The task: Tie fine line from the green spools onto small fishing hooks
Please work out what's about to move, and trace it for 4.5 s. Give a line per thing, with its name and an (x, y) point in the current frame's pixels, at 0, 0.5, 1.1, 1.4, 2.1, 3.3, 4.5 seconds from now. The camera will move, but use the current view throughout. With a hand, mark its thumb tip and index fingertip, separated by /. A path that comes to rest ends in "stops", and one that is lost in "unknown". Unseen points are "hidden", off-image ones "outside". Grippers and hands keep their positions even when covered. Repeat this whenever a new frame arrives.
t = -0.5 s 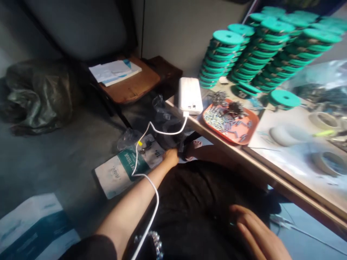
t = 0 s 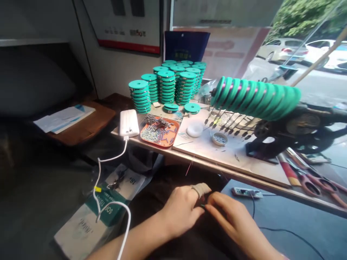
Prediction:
fine fishing line with small blue fitting: (203, 204) (201, 184) (192, 196) (200, 202) stops
left hand: (205, 211)/(213, 194) (205, 186)/(202, 184) (194, 194)/(190, 193) (198, 201)/(196, 200) (199, 201)/(196, 201) (199, 202)/(197, 203) (195, 200)/(192, 195)
right hand: (208, 202)/(210, 212) (228, 150)/(223, 151) (226, 148)/(225, 152) (212, 203)/(209, 210) (203, 204)/(201, 209) (202, 202)/(199, 208) (206, 204)/(202, 207)

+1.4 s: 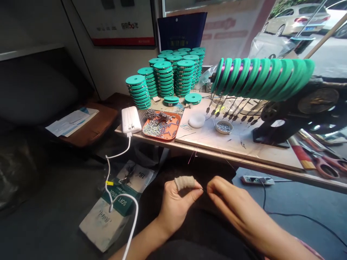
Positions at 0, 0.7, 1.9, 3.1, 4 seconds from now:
right hand: (215, 191)/(213, 197) (207, 192)/(205, 197) (205, 190)/(203, 196) (210, 192)/(206, 195) (208, 192)/(206, 195)

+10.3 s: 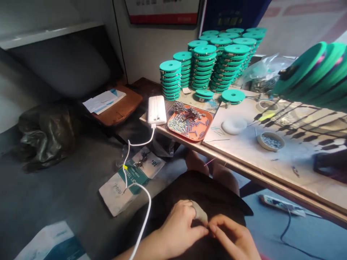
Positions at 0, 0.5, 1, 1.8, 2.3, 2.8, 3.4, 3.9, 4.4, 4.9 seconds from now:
fine fishing line with small blue fitting: (209, 227) (209, 234) (218, 212) (224, 205) (218, 185) (218, 190) (220, 195) (219, 195) (220, 197) (214, 198)
left hand: (210, 234)/(210, 228) (210, 238)/(210, 235) (216, 217)/(216, 212) (226, 195)/(224, 202) (220, 183)/(215, 182) (218, 192)/(209, 168) (222, 195)/(218, 182) (226, 197)/(222, 197) (223, 200)/(219, 200) (214, 199)/(212, 204)
right hand: (210, 224)/(211, 233) (212, 233)/(212, 242) (221, 210)/(220, 217) (230, 213)/(226, 207) (278, 161)/(277, 160) (260, 189)/(253, 179) (221, 191)/(221, 195) (221, 195)/(218, 195) (222, 198)/(221, 201) (217, 196)/(218, 197)

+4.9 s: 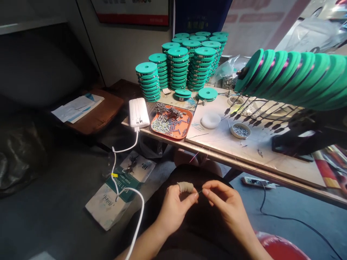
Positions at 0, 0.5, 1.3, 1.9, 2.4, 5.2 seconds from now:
fine fishing line with small blue fitting: (200, 192) (191, 196) (186, 190) (193, 191) (192, 191) (173, 197)
left hand: (200, 193)/(199, 198) (191, 195)/(191, 196) (187, 192)/(185, 196) (192, 191)/(194, 197) (191, 189)/(193, 197) (174, 197)/(173, 199)
right hand: (202, 190)/(203, 190) (191, 193)/(193, 196) (187, 189)/(190, 195) (193, 185)/(195, 192) (193, 186)/(195, 193) unknown

